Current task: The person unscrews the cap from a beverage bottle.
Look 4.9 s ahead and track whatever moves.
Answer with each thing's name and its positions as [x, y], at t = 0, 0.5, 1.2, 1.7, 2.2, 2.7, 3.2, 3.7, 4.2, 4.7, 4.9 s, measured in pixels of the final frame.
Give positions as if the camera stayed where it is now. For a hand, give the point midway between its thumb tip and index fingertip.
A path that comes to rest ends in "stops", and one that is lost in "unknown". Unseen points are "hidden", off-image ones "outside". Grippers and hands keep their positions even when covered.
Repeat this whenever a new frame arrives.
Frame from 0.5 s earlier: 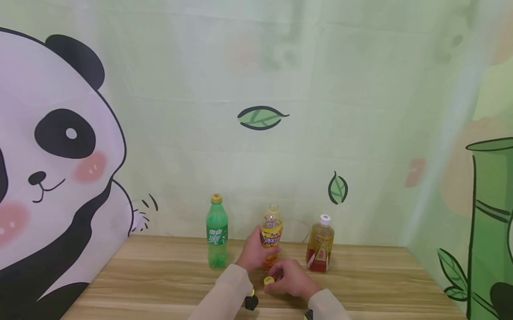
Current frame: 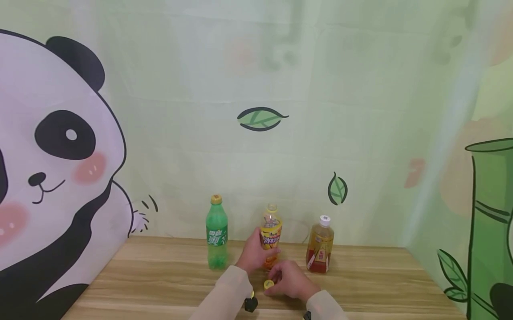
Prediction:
left hand: [270, 232] [269, 235] [261, 237] [260, 237] [259, 244] [280, 250] [297, 250] [302, 239] [303, 235] [306, 234] [308, 236]
right hand: [263, 276] [263, 278] [264, 262] [271, 256] [281, 256] [299, 244] [317, 228] [322, 215] [316, 212] stops

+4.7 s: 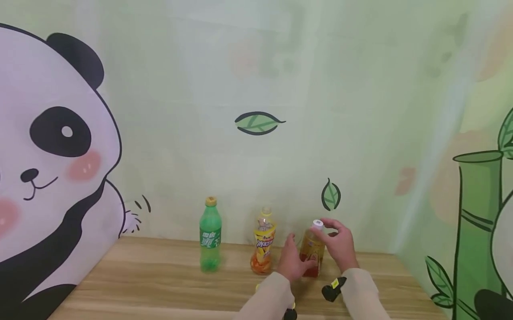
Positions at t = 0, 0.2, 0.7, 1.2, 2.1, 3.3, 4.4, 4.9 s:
amber tea bottle: [313, 250] [312, 251] [312, 253] [306, 256] [292, 264] [268, 287] stops
white bottle cap: [318, 224] [317, 224] [316, 226] [311, 227] [296, 231] [272, 249] stops
left hand: [298, 239] [301, 240] [305, 244] [300, 246] [289, 250] [270, 268] [267, 271] [267, 272]
right hand: [308, 218] [307, 219] [305, 220] [299, 221] [286, 225] [261, 243] [259, 246] [257, 244]

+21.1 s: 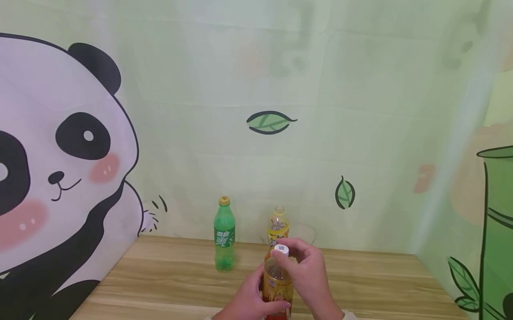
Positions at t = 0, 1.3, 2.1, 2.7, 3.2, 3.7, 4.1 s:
amber tea bottle: [278, 288] [278, 287] [278, 286] [278, 286] [282, 280] [289, 269] [304, 259]
white bottle cap: [281, 250] [281, 249] [280, 248] [283, 245] [294, 247] [304, 261] [310, 282]
left hand: [281, 270] [281, 272] [281, 271] [281, 270] [285, 260] [289, 250] [301, 247]
right hand: [270, 240] [270, 242] [270, 240] [273, 236] [284, 239] [293, 253] [297, 273]

